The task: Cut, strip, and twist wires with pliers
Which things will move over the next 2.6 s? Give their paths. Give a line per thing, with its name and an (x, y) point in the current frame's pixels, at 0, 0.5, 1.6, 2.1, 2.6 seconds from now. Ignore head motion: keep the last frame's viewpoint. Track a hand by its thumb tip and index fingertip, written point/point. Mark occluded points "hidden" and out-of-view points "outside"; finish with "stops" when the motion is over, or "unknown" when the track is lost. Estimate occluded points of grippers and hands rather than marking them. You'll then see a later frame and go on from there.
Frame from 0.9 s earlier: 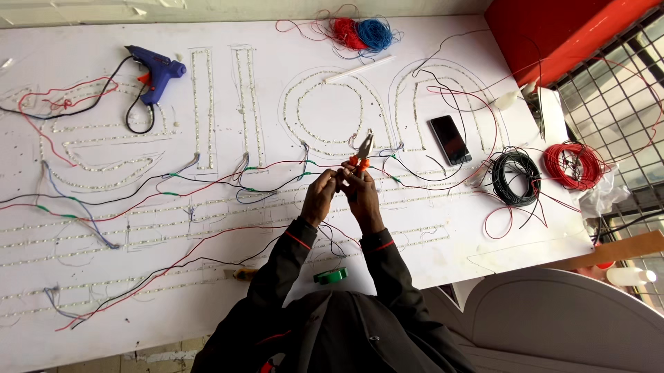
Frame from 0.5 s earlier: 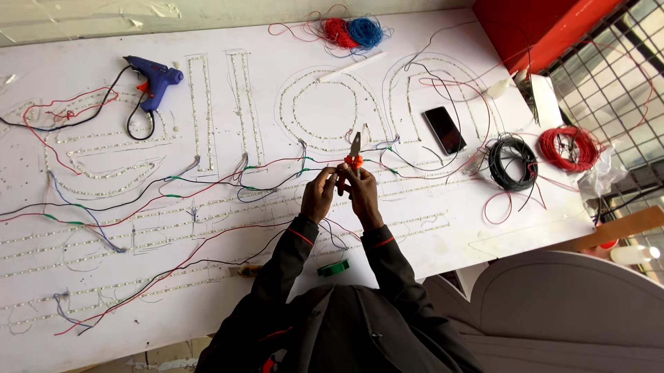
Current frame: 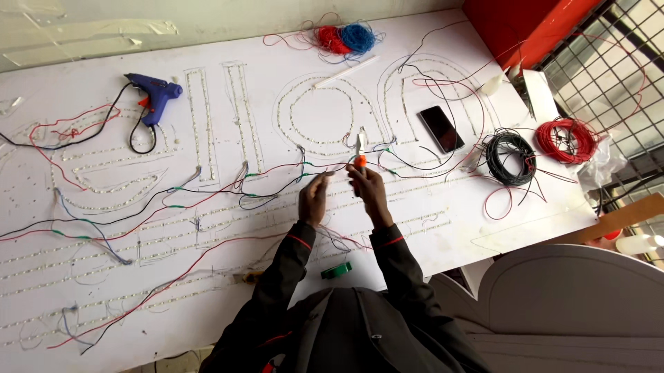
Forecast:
orange-handled pliers: (359, 160) (349, 177) (347, 163) (382, 122) (361, 156)
thin red and black wire: (333, 171) (336, 173) (338, 163) (361, 182) (329, 168)
left hand: (325, 177)/(334, 173) (334, 175)/(341, 175) (340, 166)/(345, 173) (363, 195)/(369, 192) (326, 173)/(325, 171)
right hand: (347, 167)/(349, 169) (343, 189)/(353, 201) (352, 173)/(357, 169) (379, 135)/(387, 131) (356, 161)/(360, 171)

